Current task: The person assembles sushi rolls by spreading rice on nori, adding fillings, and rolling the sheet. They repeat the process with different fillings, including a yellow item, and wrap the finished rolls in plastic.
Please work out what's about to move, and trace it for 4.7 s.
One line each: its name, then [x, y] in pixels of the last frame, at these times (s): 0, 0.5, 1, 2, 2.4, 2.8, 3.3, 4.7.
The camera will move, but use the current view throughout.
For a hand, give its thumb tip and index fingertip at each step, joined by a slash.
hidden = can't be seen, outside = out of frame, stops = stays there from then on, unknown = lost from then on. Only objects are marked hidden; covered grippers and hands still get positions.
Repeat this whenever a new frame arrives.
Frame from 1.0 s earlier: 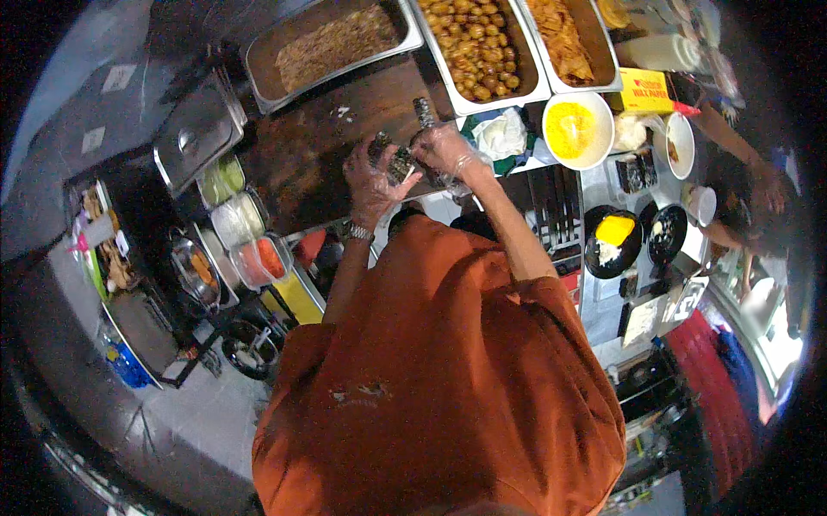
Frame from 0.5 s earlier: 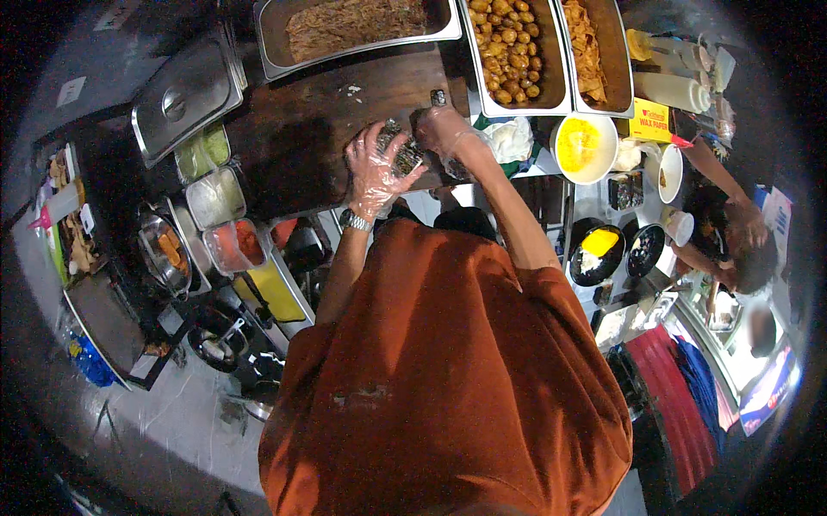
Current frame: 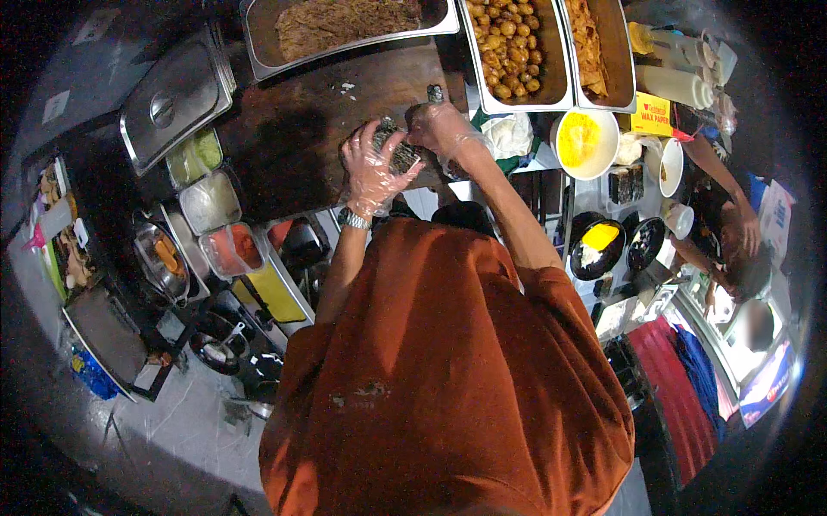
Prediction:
left hand: [420, 164]/[403, 133] [420, 163]/[400, 133] [421, 164]/[394, 133] [419, 163]/[395, 134] [417, 173]/[394, 136] [396, 178]/[391, 134] [376, 162]/[396, 133] [374, 143]/[397, 125]
right hand: [414, 135]/[418, 126] [416, 137]/[421, 128] [399, 126]/[397, 123] [387, 98]/[403, 95] [384, 103]/[393, 89] [381, 113]/[380, 100] [413, 85]/[411, 75] [392, 157]/[408, 133]

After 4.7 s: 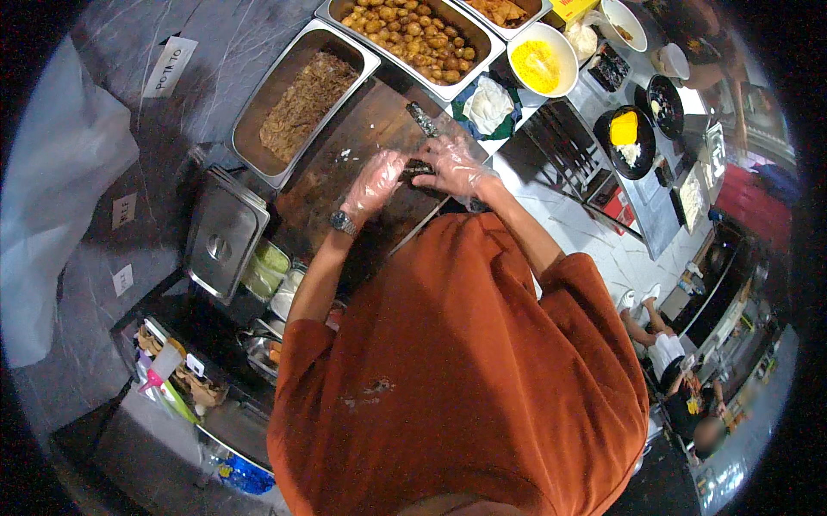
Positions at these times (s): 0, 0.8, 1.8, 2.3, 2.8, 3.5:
nori-wrapped sushi roll: [413, 170] [410, 154] [512, 173] [605, 174] [641, 179] [641, 182]
left hand: [398, 181]/[405, 157] [419, 160]/[403, 144] [522, 172]/[523, 169] [607, 175]/[601, 164] [647, 189]/[643, 179] [642, 185]/[634, 169]
right hand: [416, 183]/[417, 157] [428, 163]/[427, 149] [494, 209]/[528, 136] [593, 198]/[633, 142] [623, 189]/[665, 165] [635, 179]/[653, 192]

